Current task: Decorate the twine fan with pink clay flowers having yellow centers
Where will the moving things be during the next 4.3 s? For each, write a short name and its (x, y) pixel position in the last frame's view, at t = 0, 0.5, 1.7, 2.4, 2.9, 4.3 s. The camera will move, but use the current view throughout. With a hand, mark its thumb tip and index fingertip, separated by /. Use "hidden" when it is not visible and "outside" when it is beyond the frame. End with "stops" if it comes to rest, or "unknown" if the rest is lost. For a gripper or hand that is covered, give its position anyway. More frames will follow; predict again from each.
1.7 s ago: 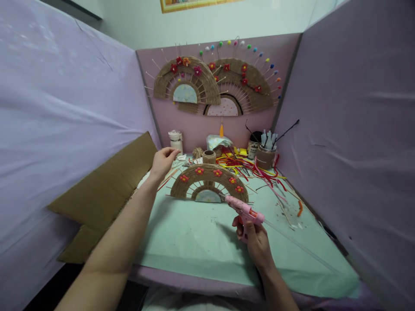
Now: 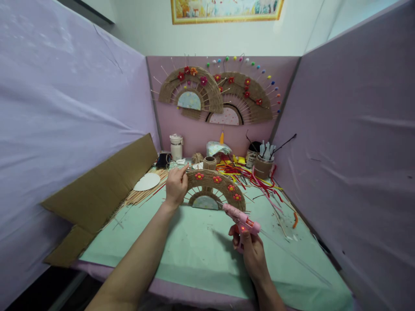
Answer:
small thin stick: (187, 167) (187, 166) (173, 175) (208, 206) (206, 205) (208, 210)
left hand: (184, 172)/(190, 166) (184, 172)/(189, 164) (173, 185)/(176, 180) (202, 210)/(205, 204) (204, 205)/(206, 205) (207, 212)/(208, 206)

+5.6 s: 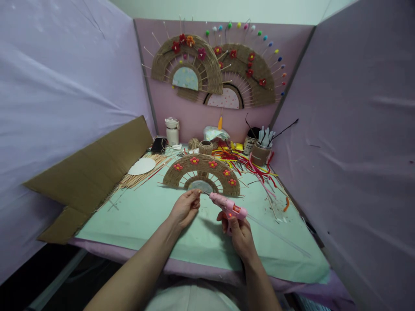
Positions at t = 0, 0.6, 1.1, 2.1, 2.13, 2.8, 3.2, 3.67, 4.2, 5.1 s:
small thin stick: (200, 192) (201, 192) (201, 192) (201, 193) (201, 193) (201, 193) (200, 193) (201, 192) (199, 192) (189, 144)
left hand: (201, 189)/(200, 194) (203, 190)/(202, 193) (203, 190)/(202, 194) (204, 190)/(202, 194) (204, 190)/(202, 194) (203, 190)/(201, 194) (203, 190)/(201, 194) (203, 190)/(201, 195) (200, 189)/(200, 194) (189, 141)/(186, 143)

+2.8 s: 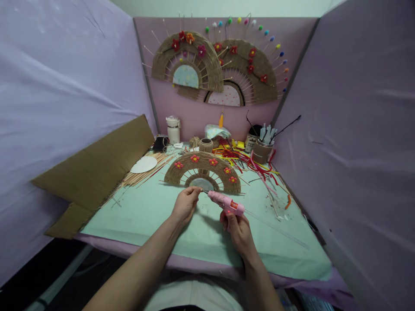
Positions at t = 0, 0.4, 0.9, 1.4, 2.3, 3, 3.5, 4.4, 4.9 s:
small thin stick: (201, 190) (201, 190) (201, 190) (199, 189) (189, 141) (193, 147) stops
left hand: (203, 187)/(201, 192) (203, 187)/(201, 192) (203, 187)/(201, 192) (200, 186)/(200, 191) (189, 139)/(186, 141) (195, 144)/(190, 145) (196, 145)/(191, 145) (193, 145)/(193, 144) (192, 147)/(193, 145)

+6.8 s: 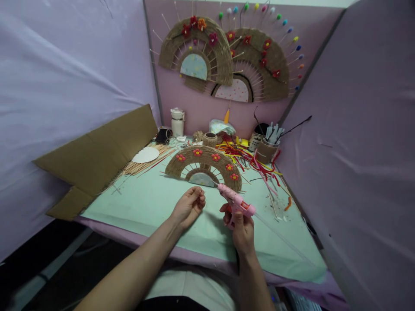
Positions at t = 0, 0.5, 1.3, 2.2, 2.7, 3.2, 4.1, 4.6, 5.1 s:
pink hot glue gun: (237, 202) (231, 203) (227, 205) (225, 204) (225, 205) (225, 205) (225, 205) (273, 155) (248, 152)
small thin stick: (202, 190) (202, 189) (199, 189) (199, 190) (199, 190) (199, 190) (197, 189) (193, 172) (199, 134)
left hand: (202, 188)/(199, 191) (202, 189)/(200, 189) (199, 186)/(196, 188) (200, 187)/(198, 190) (197, 188)/(197, 191) (197, 189)/(197, 190) (196, 185)/(195, 189) (191, 172)/(191, 176) (200, 132)/(197, 135)
right hand: (238, 209)/(223, 207) (233, 210)/(219, 213) (229, 213)/(214, 216) (227, 212)/(217, 222) (226, 212)/(217, 221) (226, 212)/(218, 221) (227, 212)/(218, 223) (251, 160)/(251, 162) (235, 156)/(239, 154)

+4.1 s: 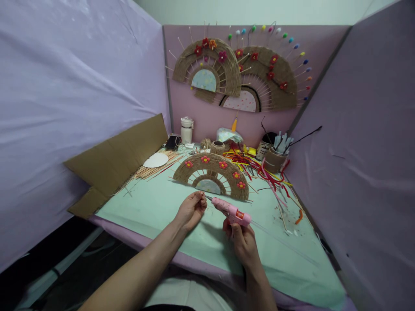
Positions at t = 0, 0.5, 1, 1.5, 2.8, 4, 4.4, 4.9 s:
pink hot glue gun: (231, 213) (281, 164) (256, 160) stops
small thin stick: (204, 194) (201, 178) (208, 141) (217, 147) (217, 150) stops
left hand: (203, 191)/(202, 194) (200, 178)/(199, 182) (209, 140)/(206, 143) (219, 144)/(218, 145) (218, 146)/(216, 149) (214, 149)/(216, 150) (215, 149)/(217, 149) (215, 148)/(219, 141)
right hand: (233, 220)/(225, 230) (259, 169)/(259, 170) (243, 164)/(246, 162) stops

